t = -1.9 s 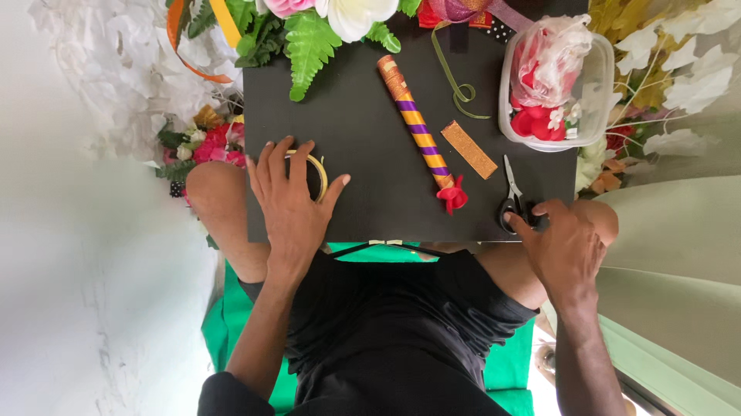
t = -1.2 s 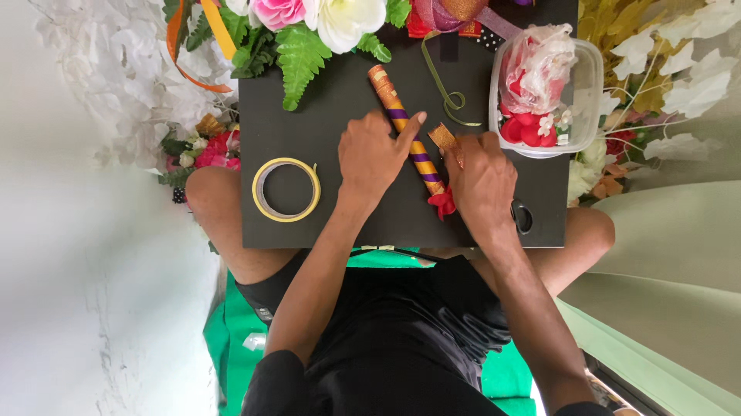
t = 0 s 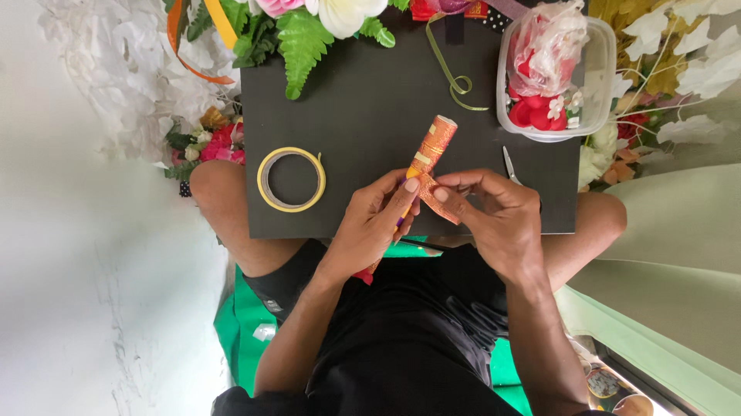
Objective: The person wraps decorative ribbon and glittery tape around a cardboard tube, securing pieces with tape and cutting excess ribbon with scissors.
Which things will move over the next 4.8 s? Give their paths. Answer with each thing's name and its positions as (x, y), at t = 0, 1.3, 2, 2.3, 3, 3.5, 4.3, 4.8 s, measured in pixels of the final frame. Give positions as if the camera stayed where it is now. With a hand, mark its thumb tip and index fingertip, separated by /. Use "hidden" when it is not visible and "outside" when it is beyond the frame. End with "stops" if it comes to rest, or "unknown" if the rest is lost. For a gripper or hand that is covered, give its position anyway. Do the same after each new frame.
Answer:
ribbon-wrapped tube with red flower end: (405, 199) (399, 203) (405, 203) (399, 198) (344, 194) (350, 207) (374, 229) (376, 223)
orange glitter ribbon strip: (438, 199) (431, 204) (440, 187) (430, 193) (379, 185) (383, 199) (418, 217) (420, 214)
small piece of yellowish tape: hidden hidden hidden hidden (392, 238) (391, 243) (407, 215) (408, 209)
left hand: (414, 183)/(432, 180) (411, 195)/(425, 187) (422, 204)/(427, 207) (413, 200)/(419, 199) (360, 190)/(369, 191) (368, 204)/(376, 203) (409, 224)/(391, 243) (412, 220)/(394, 237)
right hand: (431, 195)/(439, 179) (419, 196)/(431, 184) (427, 204)/(430, 182) (417, 199)/(424, 180) (393, 240)/(393, 241) (395, 245)/(394, 250) (411, 219)/(415, 216) (410, 215)/(419, 213)

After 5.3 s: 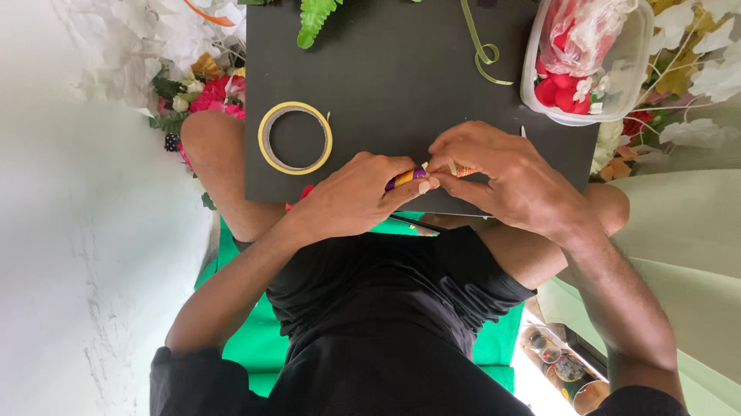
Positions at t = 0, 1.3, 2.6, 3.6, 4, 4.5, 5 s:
ribbon-wrapped tube with red flower end: (397, 181) (425, 168) (433, 155) (433, 165) stops
orange glitter ribbon strip: hidden (452, 160) (459, 145) (472, 155) (475, 147) (460, 142) (465, 147)
left hand: (436, 181)/(395, 203) (440, 144)/(444, 171) (442, 120)/(441, 165) (437, 120)/(433, 176) (453, 127)/(452, 163) (444, 121)/(442, 167) (444, 119)/(440, 174)
right hand: (438, 179)/(431, 175) (445, 157)/(449, 158) (461, 149)/(457, 150) (456, 147)/(448, 151) (460, 143)/(454, 150) stops

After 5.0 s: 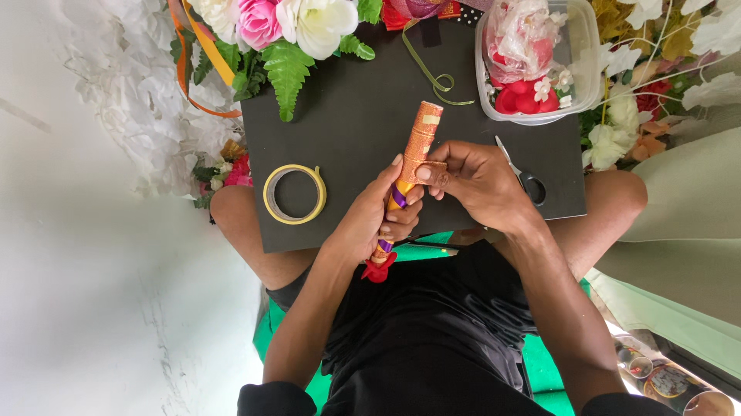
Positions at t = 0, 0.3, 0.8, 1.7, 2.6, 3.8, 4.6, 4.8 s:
ribbon-wrapped tube with red flower end: (402, 188) (408, 190) (403, 187) (405, 195) (399, 218) (337, 280) (378, 213) (392, 184)
orange glitter ribbon strip: (424, 171) (426, 172) (420, 168) (418, 176) (409, 194) (343, 256) (380, 184) (394, 156)
small piece of yellowish tape: hidden hidden hidden hidden hidden (380, 240) (399, 190) (408, 154)
left hand: (396, 152)/(409, 199) (404, 154)/(423, 199) (404, 154)/(414, 195) (398, 162)/(408, 206) (393, 189)/(414, 226) (342, 262)/(352, 277) (378, 188)/(395, 202) (393, 156)/(410, 173)
right hand: (417, 173)/(421, 176) (419, 175)/(419, 182) (423, 172)/(424, 181) (417, 177)/(413, 176) (396, 207)/(401, 197) (382, 243)/(381, 248) (405, 189)/(404, 192) (414, 153)/(412, 158)

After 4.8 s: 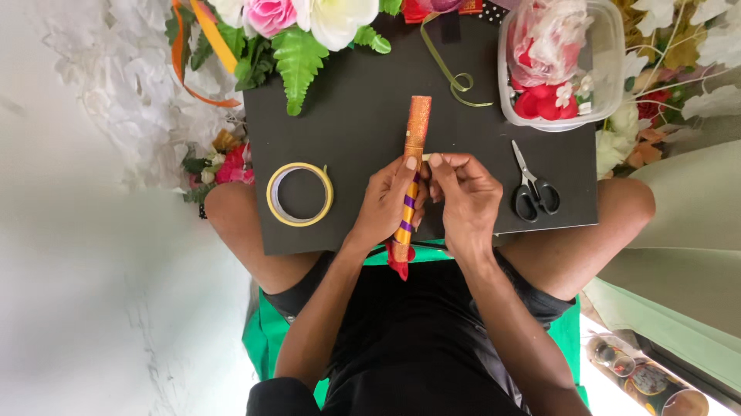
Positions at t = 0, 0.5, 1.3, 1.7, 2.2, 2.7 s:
left hand: (412, 158)/(428, 177) (412, 150)/(426, 170) (416, 152)/(429, 168) (421, 149)/(430, 173) (411, 151)/(425, 182) (409, 156)/(425, 193)
right hand: (433, 156)/(431, 161) (430, 148)/(429, 156) (428, 151)/(429, 156) (427, 149)/(428, 157) (416, 156)/(416, 145) (423, 163)/(418, 166)

